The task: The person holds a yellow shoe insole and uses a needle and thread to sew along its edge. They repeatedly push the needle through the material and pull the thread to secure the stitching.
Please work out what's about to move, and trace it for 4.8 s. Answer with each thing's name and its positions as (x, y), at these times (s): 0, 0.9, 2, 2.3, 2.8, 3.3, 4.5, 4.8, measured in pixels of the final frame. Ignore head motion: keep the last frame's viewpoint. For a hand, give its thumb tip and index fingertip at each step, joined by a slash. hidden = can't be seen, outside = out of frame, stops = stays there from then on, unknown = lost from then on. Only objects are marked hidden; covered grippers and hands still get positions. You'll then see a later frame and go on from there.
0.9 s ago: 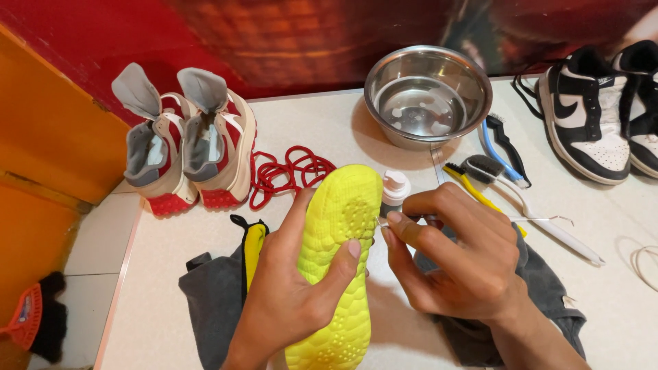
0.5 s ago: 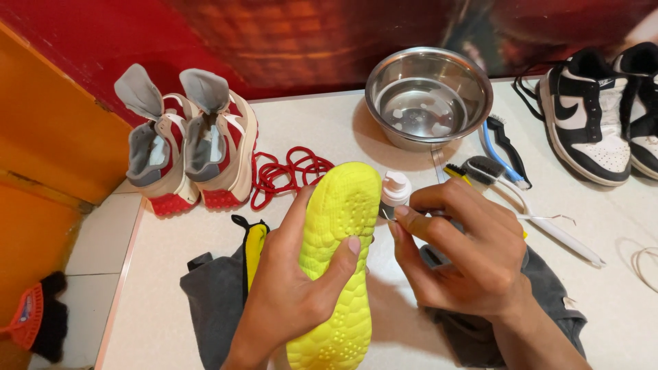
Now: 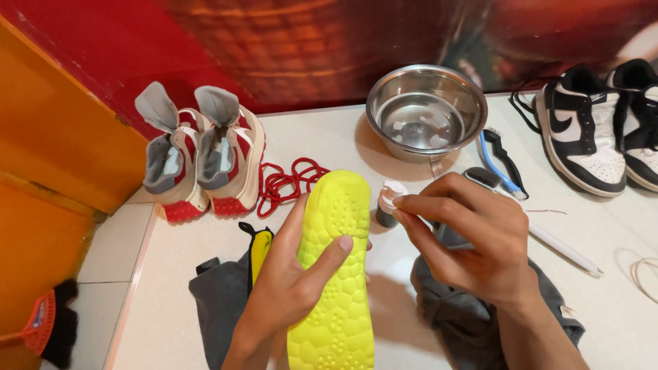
yellow shoe insole: (332, 273) (321, 271) (325, 273) (326, 272) (328, 272) (339, 253) (336, 274) (336, 274)
sewing needle with thread: (392, 205) hidden (372, 237) (375, 221) (377, 221) (361, 227) (373, 230) (376, 231)
left hand: (347, 235)/(346, 192) (336, 243)/(331, 199) (343, 252)/(341, 212) (343, 250)/(338, 212) (346, 250)/(341, 213) (350, 260)/(338, 209) (352, 256)/(343, 226) (352, 256)/(343, 216)
right hand: (395, 206)/(397, 201) (401, 240)/(400, 240) (378, 237)/(390, 242) (383, 225)/(394, 228) (386, 225)/(390, 228) (361, 228)/(366, 219) (386, 224)/(381, 218) (394, 238)/(398, 247)

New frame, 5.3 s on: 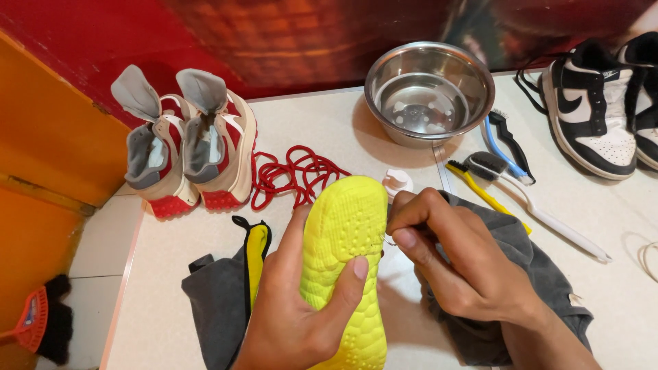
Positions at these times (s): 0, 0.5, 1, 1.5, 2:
left hand: (361, 259)/(346, 207) (360, 260)/(349, 210) (360, 261)/(352, 222) (357, 260)/(346, 219) (358, 259)/(349, 215)
right hand: (404, 233)/(408, 245) (396, 235)/(405, 245) (402, 254)/(395, 241) (389, 242)/(400, 243) (388, 238)/(399, 244)

